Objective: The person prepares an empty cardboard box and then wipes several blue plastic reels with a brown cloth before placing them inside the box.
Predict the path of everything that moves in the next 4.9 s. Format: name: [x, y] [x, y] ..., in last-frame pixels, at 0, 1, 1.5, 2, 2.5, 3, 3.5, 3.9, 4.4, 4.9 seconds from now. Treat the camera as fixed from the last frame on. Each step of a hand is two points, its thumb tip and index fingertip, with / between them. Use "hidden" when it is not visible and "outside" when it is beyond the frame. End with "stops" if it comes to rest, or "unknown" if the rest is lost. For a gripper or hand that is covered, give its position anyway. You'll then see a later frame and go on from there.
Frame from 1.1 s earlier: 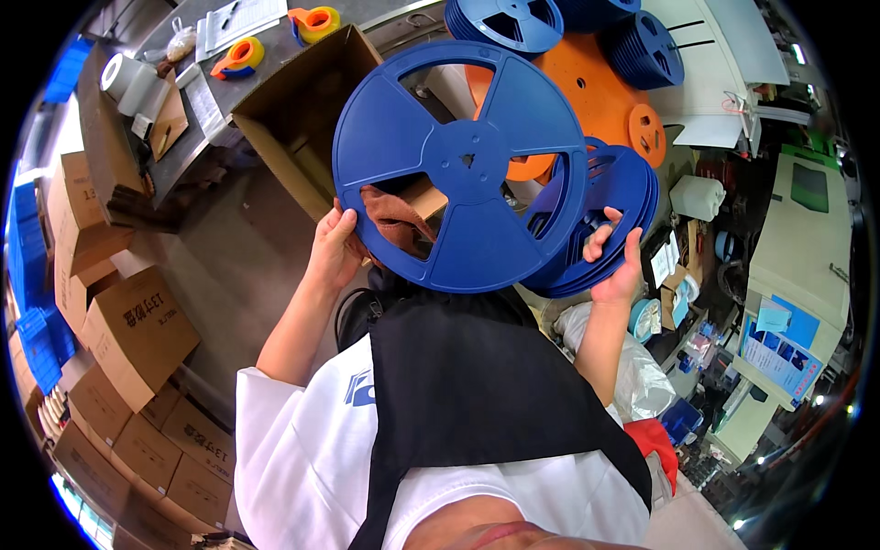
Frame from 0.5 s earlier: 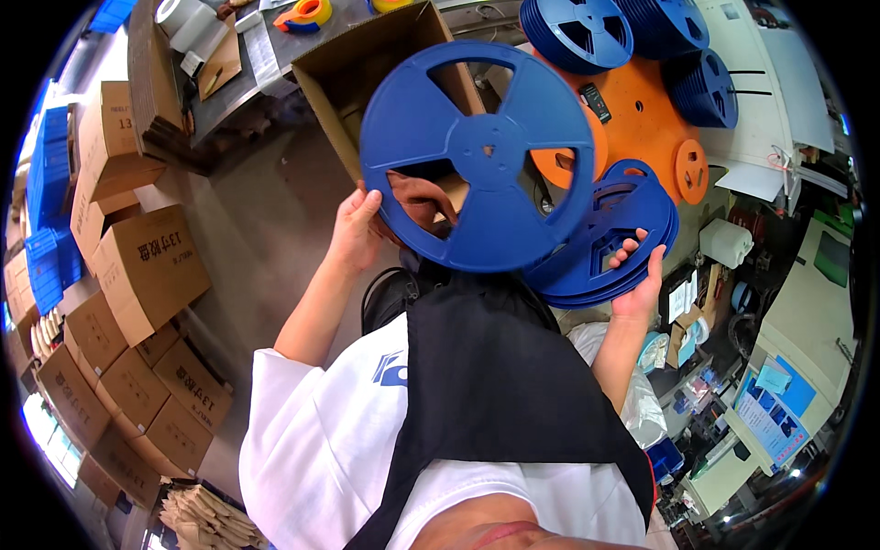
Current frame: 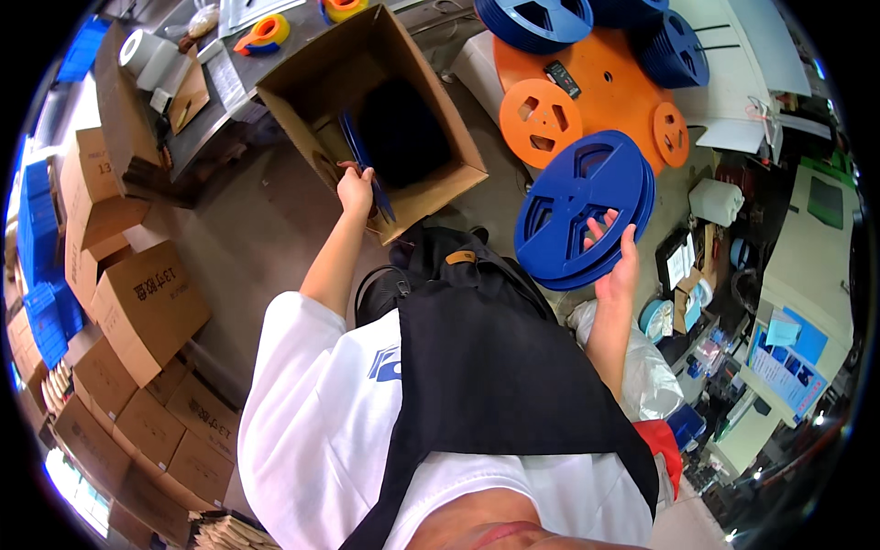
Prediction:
blue plastic reel: [580, 203] [538, 200] [536, 194] [573, 176] [570, 168] [491, 140] [466, 143] [405, 137] [365, 156] hidden
blue plastic reel: [588, 216] hidden hidden hidden [595, 217] [593, 221] [584, 207] [574, 202] [567, 171] [556, 167]
brown cloth: [352, 173] [520, 188] [534, 177] [481, 192] [465, 194] [410, 205] [392, 216] [353, 221] [352, 168] [360, 139]
left hand: [366, 170]/[362, 178] [533, 262]/[573, 243] [535, 227]/[573, 202] [459, 231]/[489, 209] [447, 213]/[462, 190] [397, 195]/[403, 191] [376, 207]/[383, 202] [340, 209]/[343, 201] [361, 177]/[358, 173] [372, 157]/[378, 143]
right hand: [634, 226]/[613, 212] [629, 266]/[601, 251] [631, 263]/[601, 251] [667, 242]/[652, 229] [679, 224]/[647, 192] [614, 224]/[603, 219] [623, 221]/[603, 216] [630, 222]/[609, 216] [653, 236]/[631, 224] [653, 237]/[632, 235]

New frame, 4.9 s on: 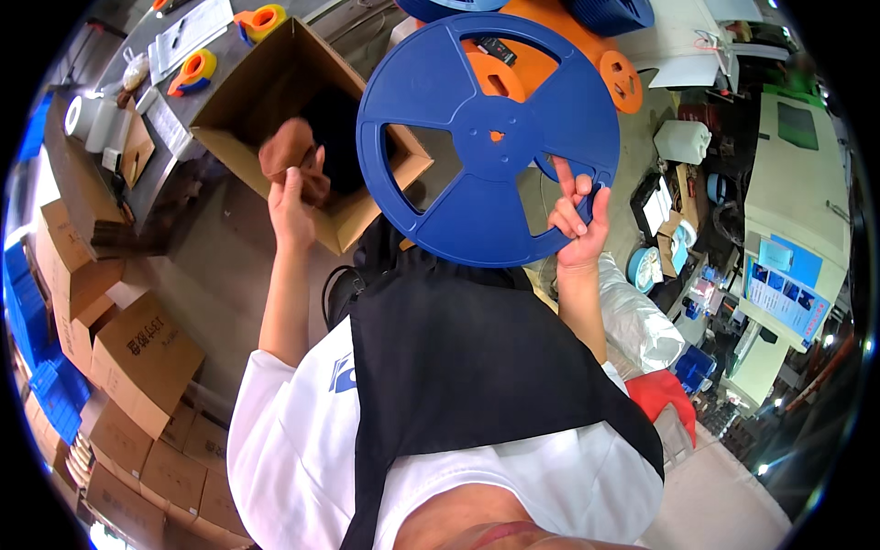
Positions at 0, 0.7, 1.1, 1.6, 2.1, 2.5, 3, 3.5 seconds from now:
blue plastic reel: [492, 137] [486, 133] [441, 108] [409, 128] [291, 162] [316, 176] hidden hidden
brown cloth: [291, 154] [427, 190] [403, 185] [373, 207] [304, 197] [329, 216] [356, 236] [327, 149]
stack of blue plastic reels: [447, 5] [447, 5] [447, 5] [447, 5] [447, 5] [447, 5] outside outside
left hand: [306, 170]/[311, 154] [421, 222]/[445, 186] [358, 177]/[365, 154] [332, 197]/[343, 174] [287, 192]/[283, 183] [324, 191]/[319, 181] [347, 233]/[344, 227] [322, 153]/[311, 145]
right hand: [610, 190]/[587, 192] [612, 150]/[577, 135] [623, 171]/[610, 145] [534, 160]/[532, 135] [480, 171]/[479, 155] [462, 129]/[457, 126] [429, 47]/[433, 36] [476, 7]/[469, 8]

